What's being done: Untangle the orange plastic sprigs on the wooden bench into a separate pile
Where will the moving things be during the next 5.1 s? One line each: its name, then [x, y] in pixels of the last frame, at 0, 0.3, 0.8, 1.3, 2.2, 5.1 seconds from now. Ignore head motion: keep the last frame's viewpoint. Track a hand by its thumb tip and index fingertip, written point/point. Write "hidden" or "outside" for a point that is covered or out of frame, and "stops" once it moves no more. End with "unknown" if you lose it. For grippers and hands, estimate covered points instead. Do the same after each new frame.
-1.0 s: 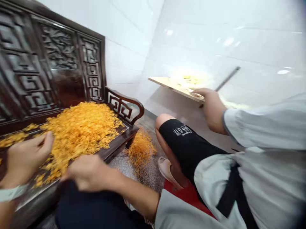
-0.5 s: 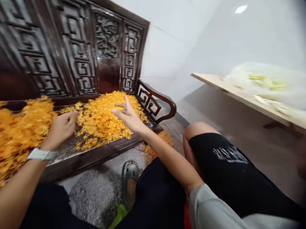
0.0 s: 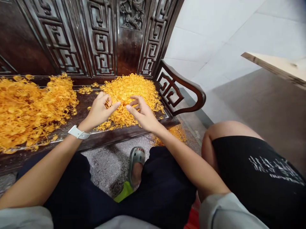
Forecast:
orange plastic sprig: [109, 103] [113, 109] [119, 108] [111, 111] [121, 113] [87, 102]
left hand: [118, 103]/[109, 106] [120, 114]/[112, 111] [117, 112]/[107, 120] [110, 116]/[110, 115] [123, 119]/[111, 123] [65, 87]/[78, 104]
right hand: [126, 107]/[127, 100] [116, 105]/[120, 111] [135, 80]/[133, 94] [135, 105]/[137, 112] [125, 104]/[129, 104] [124, 89]/[124, 89]

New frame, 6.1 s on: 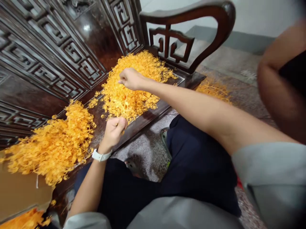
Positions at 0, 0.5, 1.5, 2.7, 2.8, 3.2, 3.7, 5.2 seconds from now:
orange plastic sprig: [125, 116] [128, 112] [128, 124] [108, 127] [93, 123] [92, 100] [96, 101] [78, 97]
left hand: [127, 116]/[124, 131] [133, 124]/[126, 134] [135, 140]/[128, 145] [105, 136]/[115, 149] [86, 124]/[109, 138] [75, 89]/[102, 82] [94, 96]/[107, 93] [76, 105]/[74, 107]
right hand: [118, 81]/[126, 83] [121, 89]/[125, 86] [118, 64]/[125, 68] [124, 56]/[131, 58] [128, 60]/[133, 57] [105, 74]/[113, 73] [107, 104]/[113, 101] [91, 97]/[102, 107]

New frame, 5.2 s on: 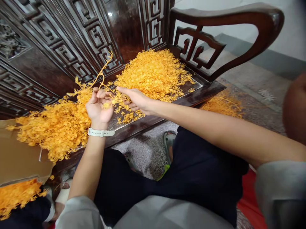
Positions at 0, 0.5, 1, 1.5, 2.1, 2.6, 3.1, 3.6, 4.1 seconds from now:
orange plastic sprig: [99, 81] [92, 95] [100, 83] [95, 104] [97, 104] [82, 107] [98, 105] [94, 98] [99, 107]
left hand: [94, 90]/[94, 91] [89, 94]/[87, 103] [94, 88]/[102, 103] [82, 101]/[85, 110] [86, 103]/[88, 111] [73, 107]/[76, 116] [87, 99]/[97, 99] [97, 98]/[102, 97] [91, 100]/[97, 101]
right hand: [114, 84]/[120, 97] [115, 92]/[122, 96] [119, 72]/[125, 80] [143, 64]/[151, 56] [117, 102]/[125, 103] [127, 83]/[127, 89] [107, 119]/[103, 104] [107, 106]/[102, 105] [96, 101]/[102, 105]

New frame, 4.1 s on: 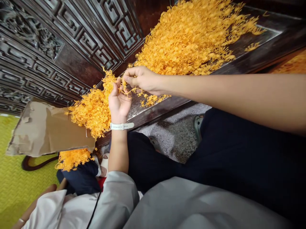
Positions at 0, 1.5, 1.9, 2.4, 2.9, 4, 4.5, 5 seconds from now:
orange plastic sprig: [122, 88] [127, 95] [133, 78] hidden hidden hidden hidden hidden
orange plastic sprig: hidden hidden hidden hidden hidden [108, 83] [105, 73] [86, 42]
left hand: [114, 82]/[120, 81] [123, 89]/[124, 91] [118, 83]/[122, 82] [121, 84]/[125, 86] [122, 101]/[120, 100] [114, 105]/[109, 106] [114, 108]/[115, 110] [116, 108]/[115, 110]
right hand: [119, 80]/[124, 83] [148, 42]/[150, 44] [151, 88]/[166, 90] outside [206, 114]/[205, 115] [108, 78]/[111, 79] [104, 61]/[105, 61] [77, 31]/[79, 32]

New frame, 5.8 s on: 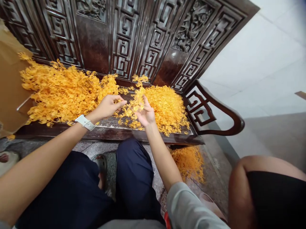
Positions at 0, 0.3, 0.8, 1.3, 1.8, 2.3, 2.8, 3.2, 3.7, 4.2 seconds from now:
orange plastic sprig: [135, 104] [136, 110] [133, 111] [132, 113] [130, 116] [132, 126] [128, 130] [127, 122] [120, 133] [120, 127]
left hand: [129, 103]/[125, 106] [131, 100]/[128, 101] [130, 89]/[126, 94] [127, 85]/[122, 91] [118, 78]/[116, 88] [131, 106]/[131, 104] [141, 123]/[129, 124] [133, 104]/[127, 113] [126, 131]/[119, 124] [122, 124]/[118, 121]
right hand: [139, 106]/[142, 98] [146, 113]/[151, 114] [154, 129]/[153, 127] [149, 128]/[148, 128] [145, 130]/[146, 131] [141, 129]/[144, 129] [142, 128]/[145, 129] [143, 127]/[143, 125] [149, 127]/[148, 131] [147, 126]/[145, 125]

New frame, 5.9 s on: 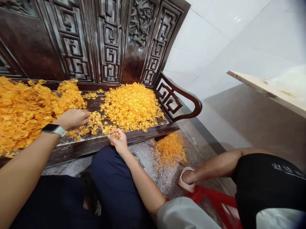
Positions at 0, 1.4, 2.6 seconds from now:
orange plastic sprig: [92, 126] [93, 102] [108, 106]
left hand: [88, 118]/[85, 119] [86, 107]/[82, 109] [98, 107]/[94, 111]
right hand: [109, 135]/[113, 134] [82, 190]/[77, 191] [141, 112]/[141, 110]

